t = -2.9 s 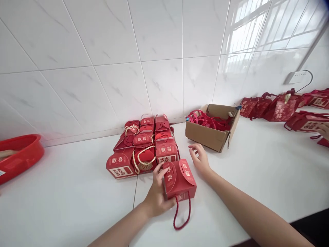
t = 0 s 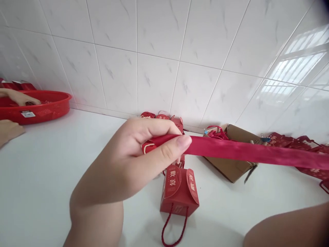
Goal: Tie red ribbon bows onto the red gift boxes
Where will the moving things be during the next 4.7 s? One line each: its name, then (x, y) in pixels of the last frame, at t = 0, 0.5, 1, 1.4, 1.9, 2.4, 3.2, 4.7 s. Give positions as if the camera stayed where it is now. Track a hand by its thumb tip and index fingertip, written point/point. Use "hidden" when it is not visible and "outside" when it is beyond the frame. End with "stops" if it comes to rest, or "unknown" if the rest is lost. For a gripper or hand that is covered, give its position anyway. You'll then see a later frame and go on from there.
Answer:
red gift box with red cord handle: (179, 191) (184, 197) (180, 193) stops
red satin ribbon: (252, 152) (256, 179) (258, 191) (249, 211) (249, 215) (241, 198) (201, 205) (217, 204)
left hand: (186, 140)/(170, 170) (182, 194)/(175, 192) (180, 187)/(178, 176) (183, 191)/(179, 178) (184, 191)/(181, 183) (185, 196)/(182, 181) (190, 174)/(183, 180) (182, 184)/(180, 176)

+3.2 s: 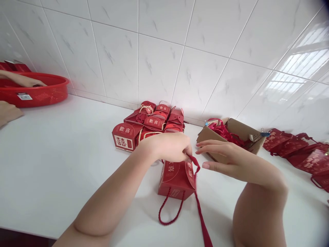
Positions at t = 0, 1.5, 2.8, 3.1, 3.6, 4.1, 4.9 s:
red satin ribbon: (197, 189) (213, 188) (203, 190) (200, 189) (196, 189) (200, 188) (224, 162)
left hand: (188, 161)/(181, 166) (180, 170)/(178, 163) (184, 168)/(178, 169) (182, 165)/(180, 171) (181, 165)/(179, 168) (193, 145)/(188, 149) (185, 173)/(171, 162)
right hand: (205, 165)/(198, 159) (197, 166)/(215, 166) (190, 166)/(203, 172) (188, 164)/(201, 170) (188, 164)/(200, 171) (194, 163)/(189, 156) outside/(317, 136)

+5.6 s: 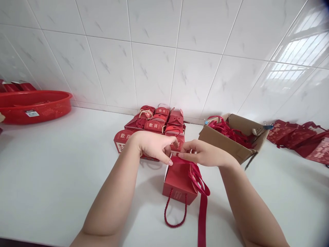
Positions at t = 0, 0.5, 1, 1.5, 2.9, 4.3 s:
red satin ribbon: (202, 189) (203, 188) (202, 186) (201, 185) (182, 169) (167, 166)
left hand: (173, 166)/(177, 152) (172, 166)/(176, 153) (174, 160)/(170, 154) (168, 160)/(166, 164) (146, 85)/(145, 93) (155, 95)/(153, 90)
right hand: (179, 155)/(189, 162) (178, 156)/(189, 161) (178, 158)/(185, 164) (175, 159)/(178, 165) (197, 188)/(189, 162) (212, 154)/(211, 152)

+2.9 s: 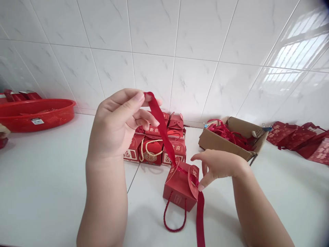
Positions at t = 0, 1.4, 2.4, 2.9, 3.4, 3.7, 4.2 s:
red gift box with red cord handle: (181, 186) (181, 186) (171, 183) stops
red satin ribbon: (181, 170) (168, 169) (176, 165) (177, 167) (176, 167) (174, 167) (175, 170)
left hand: (147, 94)/(146, 101) (155, 102)/(153, 97) (162, 110)/(165, 102) (155, 116)/(156, 118) (159, 106)/(161, 107) (164, 104)/(165, 103) (165, 102)/(165, 102)
right hand: (198, 191)/(190, 165) (211, 156)/(210, 154) (217, 124)/(210, 129) (224, 124)/(220, 127) (224, 124)/(220, 128) (224, 125)/(220, 129) (221, 119)/(219, 125)

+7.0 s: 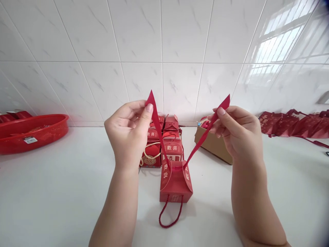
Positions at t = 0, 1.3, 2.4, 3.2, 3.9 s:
red satin ribbon: (177, 168) (181, 161) (179, 163) (184, 141) (185, 139)
left hand: (152, 107)/(151, 105) (164, 110)/(148, 103) (159, 108)/(144, 103) (186, 126)/(181, 122) (188, 132)/(184, 131)
right hand: (220, 110)/(215, 114) (212, 113)/(209, 120) (216, 112)/(211, 118) (187, 130)/(184, 139) (188, 125)/(185, 136)

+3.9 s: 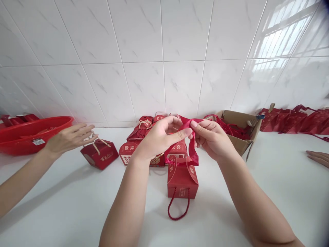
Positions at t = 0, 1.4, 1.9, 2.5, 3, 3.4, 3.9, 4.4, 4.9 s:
red gift box with red cord handle: (182, 178) (182, 178) (182, 178) (182, 178) (182, 178) (182, 178) (182, 178) (184, 178) (173, 179)
red satin ribbon: (189, 137) (185, 138) (180, 136) (179, 139) (180, 143) (183, 144) (191, 148) (194, 155) (184, 160)
left hand: (192, 131)/(188, 129) (176, 137)/(186, 136) (168, 135)/(182, 132) (172, 141)/(181, 109) (156, 136)/(162, 105) (150, 138)/(154, 112) (156, 154)/(161, 143) (155, 153)/(156, 153) (164, 128)/(164, 132)
right hand: (192, 123)/(189, 134) (191, 135)/(188, 141) (185, 136)/(196, 145) (186, 141)/(195, 152) (199, 140)/(194, 144) (211, 141)/(205, 145) (250, 119)/(243, 125) (260, 123)/(252, 128) (235, 142)/(229, 150)

